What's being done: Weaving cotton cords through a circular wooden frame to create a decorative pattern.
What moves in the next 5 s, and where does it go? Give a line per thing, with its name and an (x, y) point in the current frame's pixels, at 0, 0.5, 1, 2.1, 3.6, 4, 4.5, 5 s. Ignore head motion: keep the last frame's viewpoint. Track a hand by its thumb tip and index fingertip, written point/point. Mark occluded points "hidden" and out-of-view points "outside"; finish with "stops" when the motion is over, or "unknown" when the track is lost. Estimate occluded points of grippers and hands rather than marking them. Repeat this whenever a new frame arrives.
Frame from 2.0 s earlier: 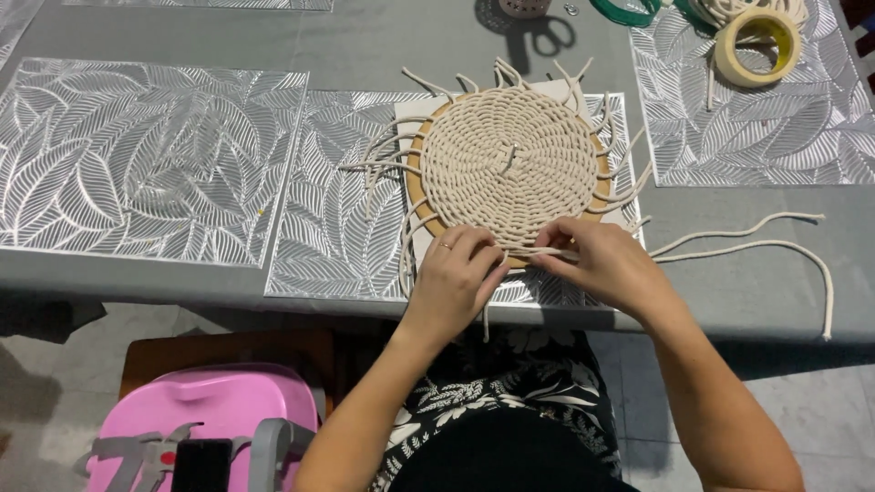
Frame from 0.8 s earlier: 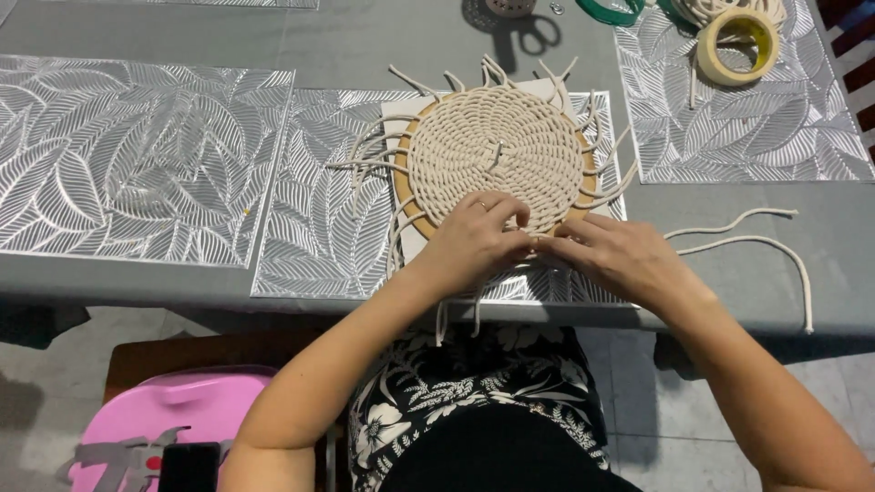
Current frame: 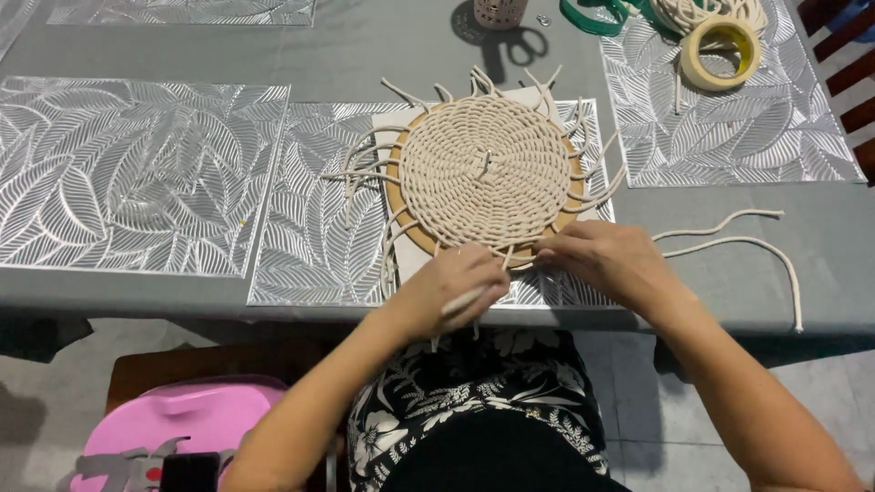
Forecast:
long cream cotton weaving cord: (722, 241) (714, 244) (711, 244) (629, 274) (635, 284) (630, 286) (630, 287) (637, 269)
left hand: (509, 300)/(504, 288) (520, 266)/(499, 254) (515, 264)/(498, 254) (517, 263)/(498, 257) (555, 239)/(554, 225) (540, 257)/(546, 242) (569, 261)/(558, 256) (554, 325)/(543, 315)
right hand: (544, 258)/(543, 254) (535, 243)/(538, 218) (528, 249)/(533, 231) (588, 237)/(583, 246) (591, 221)/(604, 199) (582, 226)/(578, 202) (582, 227)/(579, 214) (583, 228)/(591, 216)

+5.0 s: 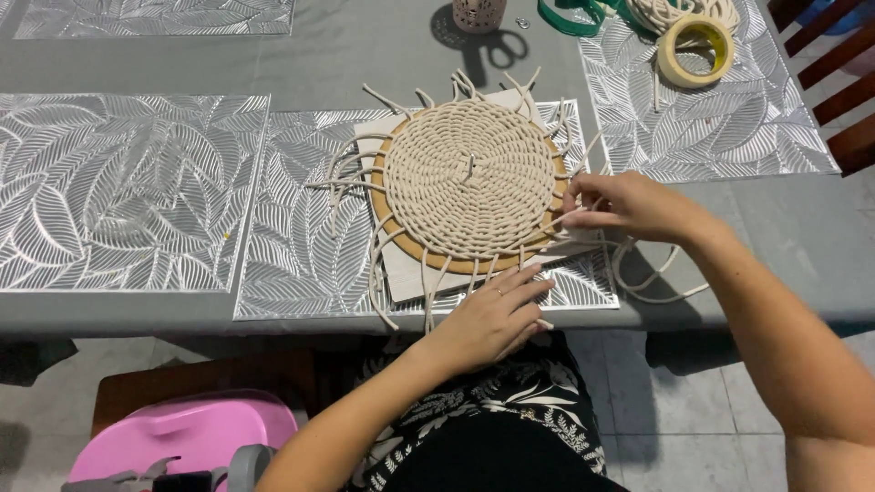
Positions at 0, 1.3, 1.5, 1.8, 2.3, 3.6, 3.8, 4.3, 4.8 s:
long cream cotton weaving cord: (625, 267) (622, 261) (624, 262) (623, 262) (622, 251) (685, 220) (616, 229) (660, 201) (657, 201)
left hand: (545, 327)/(533, 317) (532, 241)/(528, 192) (532, 241)/(527, 192) (533, 234)/(527, 190) (536, 236)/(528, 188) (531, 239)/(527, 190) stops
right hand: (569, 228)/(576, 216) (550, 209)/(549, 202) (555, 194)/(554, 192) (548, 188)/(548, 187) (589, 182)/(586, 188) (870, 119)/(868, 129) (612, 197)/(611, 181) (538, 237)/(542, 220) (545, 249)/(549, 227)

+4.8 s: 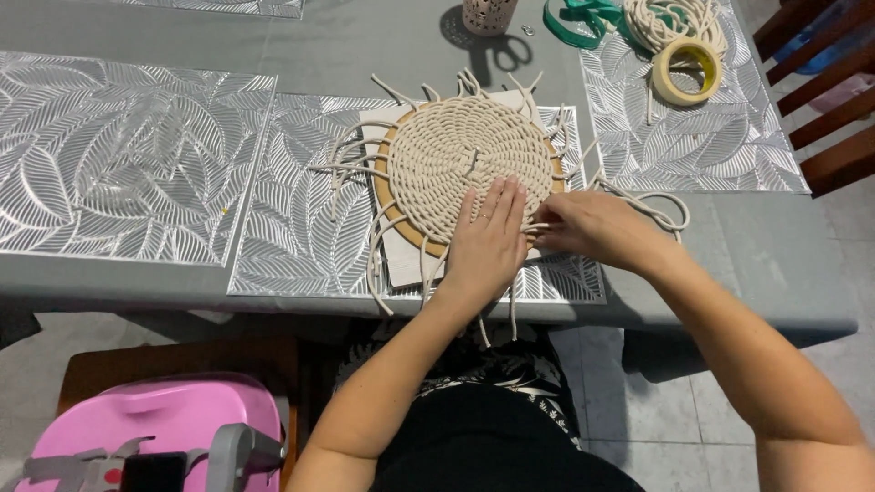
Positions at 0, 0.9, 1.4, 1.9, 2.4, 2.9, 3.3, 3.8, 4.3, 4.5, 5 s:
long cream cotton weaving cord: (645, 205) (650, 205) (655, 210) (655, 206) (579, 191) (583, 193) (583, 193) (589, 262) (536, 256) (583, 266) (579, 259)
left hand: (522, 234)/(524, 189) (551, 223)/(549, 217) (551, 216)/(554, 203) (554, 278)/(541, 266) (555, 353)/(548, 317) (410, 297)/(414, 266) (386, 287)/(393, 263) (400, 244)/(389, 233) (399, 236)/(397, 229) stops
right hand: (538, 245)/(542, 224) (563, 231)/(559, 221) (555, 226)/(553, 213) (549, 221)/(548, 216) (563, 163)/(567, 155) (542, 122)/(536, 124) (560, 201)/(560, 211) (476, 269)/(489, 261) (466, 258)/(485, 258) (436, 243)/(452, 230) (409, 238)/(420, 234)

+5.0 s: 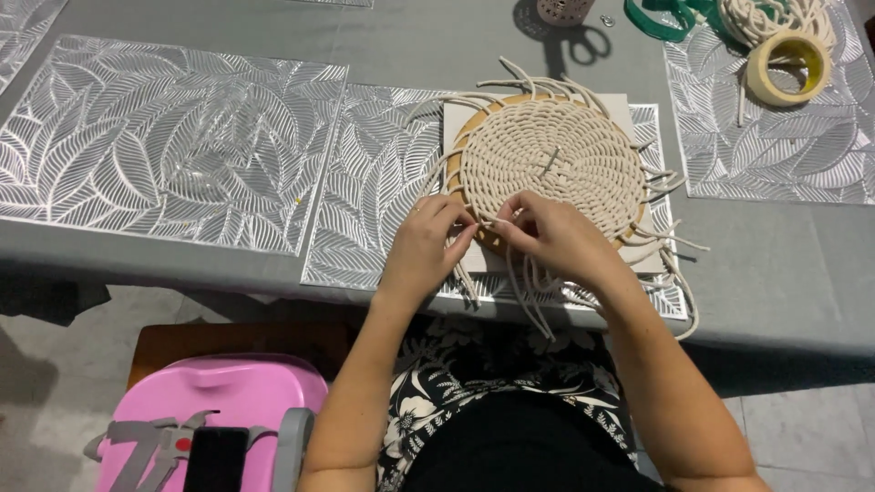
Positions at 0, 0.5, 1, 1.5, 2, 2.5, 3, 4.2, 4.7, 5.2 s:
long cream cotton weaving cord: (670, 273) (673, 275) (677, 278) (680, 276) (682, 280) (682, 278) (680, 275) (684, 284) stops
left hand: (476, 231)/(469, 226) (478, 230)/(473, 223) (514, 257)/(494, 248) (513, 242)/(501, 247) (478, 251)/(461, 247) (507, 246)/(498, 241) (525, 251)/(526, 239) (497, 260)/(473, 280) (532, 264)/(521, 262) (533, 273)/(516, 278)
right hand: (491, 242)/(499, 238) (552, 266)/(535, 261) (552, 276)/(530, 265) (550, 275)/(530, 263) (531, 253)/(533, 254) (527, 276)/(531, 264) (580, 277)/(562, 275) (568, 275)/(565, 271) (554, 267)/(565, 255) (550, 276)/(555, 267)

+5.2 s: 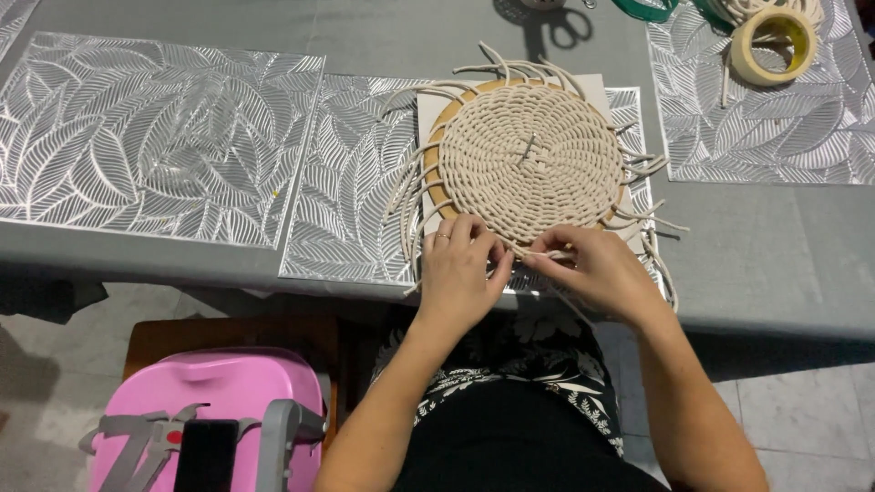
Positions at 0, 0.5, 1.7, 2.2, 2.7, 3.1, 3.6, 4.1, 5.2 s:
long cream cotton weaving cord: (656, 267) (606, 270) (660, 250) (668, 265) (667, 266) (666, 262) (665, 260) (709, 296) (587, 270)
left hand: (508, 260)/(491, 266) (506, 260)/(490, 265) (552, 253)/(553, 240) (528, 298)/(530, 293) (537, 287)/(528, 266) (521, 265)/(512, 264) (545, 255)/(532, 245) (543, 250)/(540, 238) (534, 253)/(532, 245)
right hand: (522, 263)/(529, 254) (569, 260)/(560, 258) (572, 271)/(566, 264) (553, 259)/(557, 253) (537, 261)/(545, 255) (544, 256)/(552, 244) (557, 256)/(572, 244) unknown

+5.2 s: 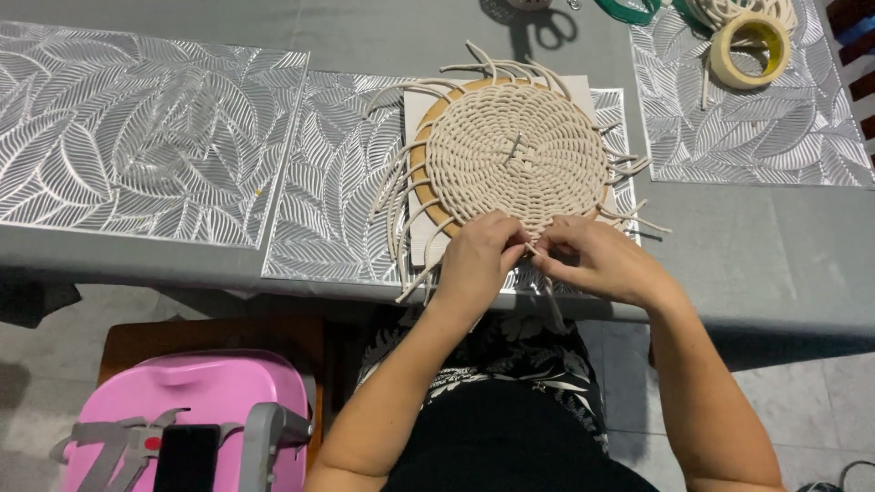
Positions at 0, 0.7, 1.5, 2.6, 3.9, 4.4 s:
long cream cotton weaving cord: (574, 267) (653, 271) (711, 286) (732, 286) (737, 281) (708, 279)
left hand: (522, 250)/(520, 242) (522, 249)/(523, 241) (511, 245)/(505, 245) (580, 248)/(570, 239) (574, 326)/(566, 288) (543, 252)/(540, 246)
right hand: (538, 269)/(550, 266) (632, 263)/(645, 251) (558, 239)/(553, 234) (582, 251)/(583, 250) (574, 241)/(573, 224) (593, 236)/(580, 230)

